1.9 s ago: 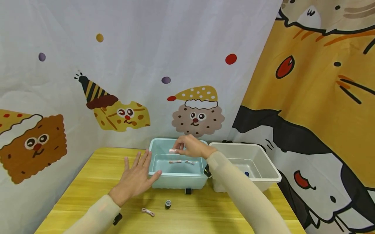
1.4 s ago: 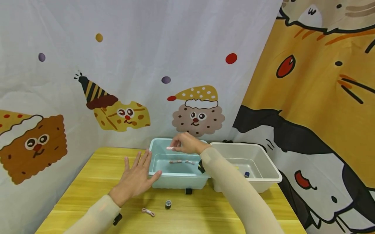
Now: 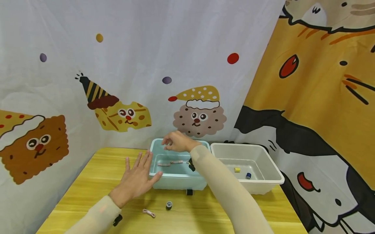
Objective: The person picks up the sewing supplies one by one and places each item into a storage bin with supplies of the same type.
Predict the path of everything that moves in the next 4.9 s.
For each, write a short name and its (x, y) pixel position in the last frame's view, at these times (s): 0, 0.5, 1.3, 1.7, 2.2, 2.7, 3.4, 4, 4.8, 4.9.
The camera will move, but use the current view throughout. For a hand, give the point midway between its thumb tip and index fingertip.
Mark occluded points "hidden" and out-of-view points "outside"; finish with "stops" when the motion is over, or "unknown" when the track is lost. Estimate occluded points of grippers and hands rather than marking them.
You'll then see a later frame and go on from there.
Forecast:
black thread spool: (189, 192) (189, 192) (189, 192) (189, 192) (189, 192) (189, 192) (189, 192) (192, 197) (194, 203) (194, 203)
right hand: (164, 148) (164, 150) (167, 158) (168, 162) (171, 172) (174, 182) (182, 196) (185, 201) (191, 207) (191, 207)

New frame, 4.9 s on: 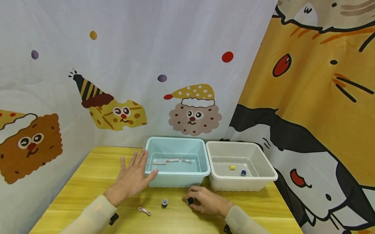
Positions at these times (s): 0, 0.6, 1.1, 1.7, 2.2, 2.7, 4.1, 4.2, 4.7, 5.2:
black thread spool: (190, 201) (190, 199) (190, 196) (192, 190) (196, 183) (205, 172) (220, 148) (220, 148) (221, 148) (219, 151)
right hand: (187, 204) (187, 202) (187, 198) (189, 193) (193, 185) (202, 174) (219, 149) stops

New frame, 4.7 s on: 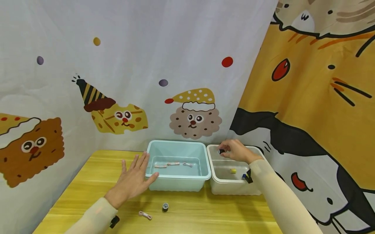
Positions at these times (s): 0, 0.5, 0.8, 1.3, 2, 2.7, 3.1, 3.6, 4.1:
black thread spool: (221, 151) (220, 154) (216, 167) stops
right hand: (221, 153) (220, 153) (220, 152) (221, 151) (220, 153) (215, 161) (208, 169) (199, 179) (186, 195)

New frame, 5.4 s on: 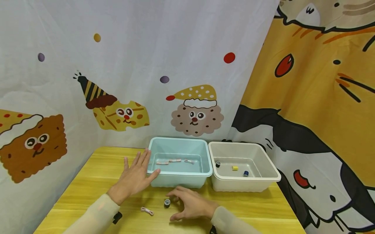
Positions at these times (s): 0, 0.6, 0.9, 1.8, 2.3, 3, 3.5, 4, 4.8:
dark gray-green thread spool: (167, 203) (167, 204) (168, 203) (172, 201) (176, 195) (184, 182) (191, 169) (200, 159) (216, 148)
right hand: (168, 209) (166, 207) (168, 207) (172, 205) (175, 199) (183, 185) (189, 172) (199, 162) (216, 151)

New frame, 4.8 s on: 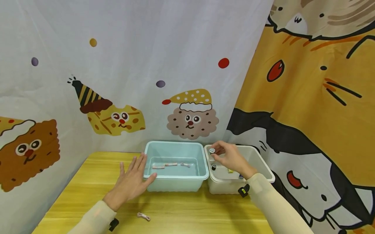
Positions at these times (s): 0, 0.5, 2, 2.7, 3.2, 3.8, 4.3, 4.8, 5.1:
dark gray-green thread spool: (212, 151) (220, 148) (220, 160) (217, 167) stops
right hand: (212, 153) (220, 151) (225, 153) (224, 151) (223, 154) (220, 158) (214, 165) (205, 172) (202, 176)

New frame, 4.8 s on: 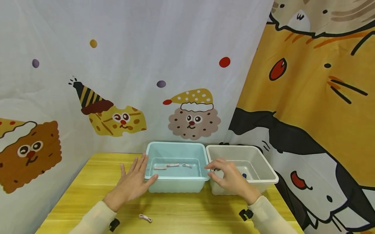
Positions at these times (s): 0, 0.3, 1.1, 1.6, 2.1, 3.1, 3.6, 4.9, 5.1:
right hand: (207, 173) (203, 177) (193, 186) (188, 193) (177, 204) (154, 221) (147, 223) (153, 218) (155, 217)

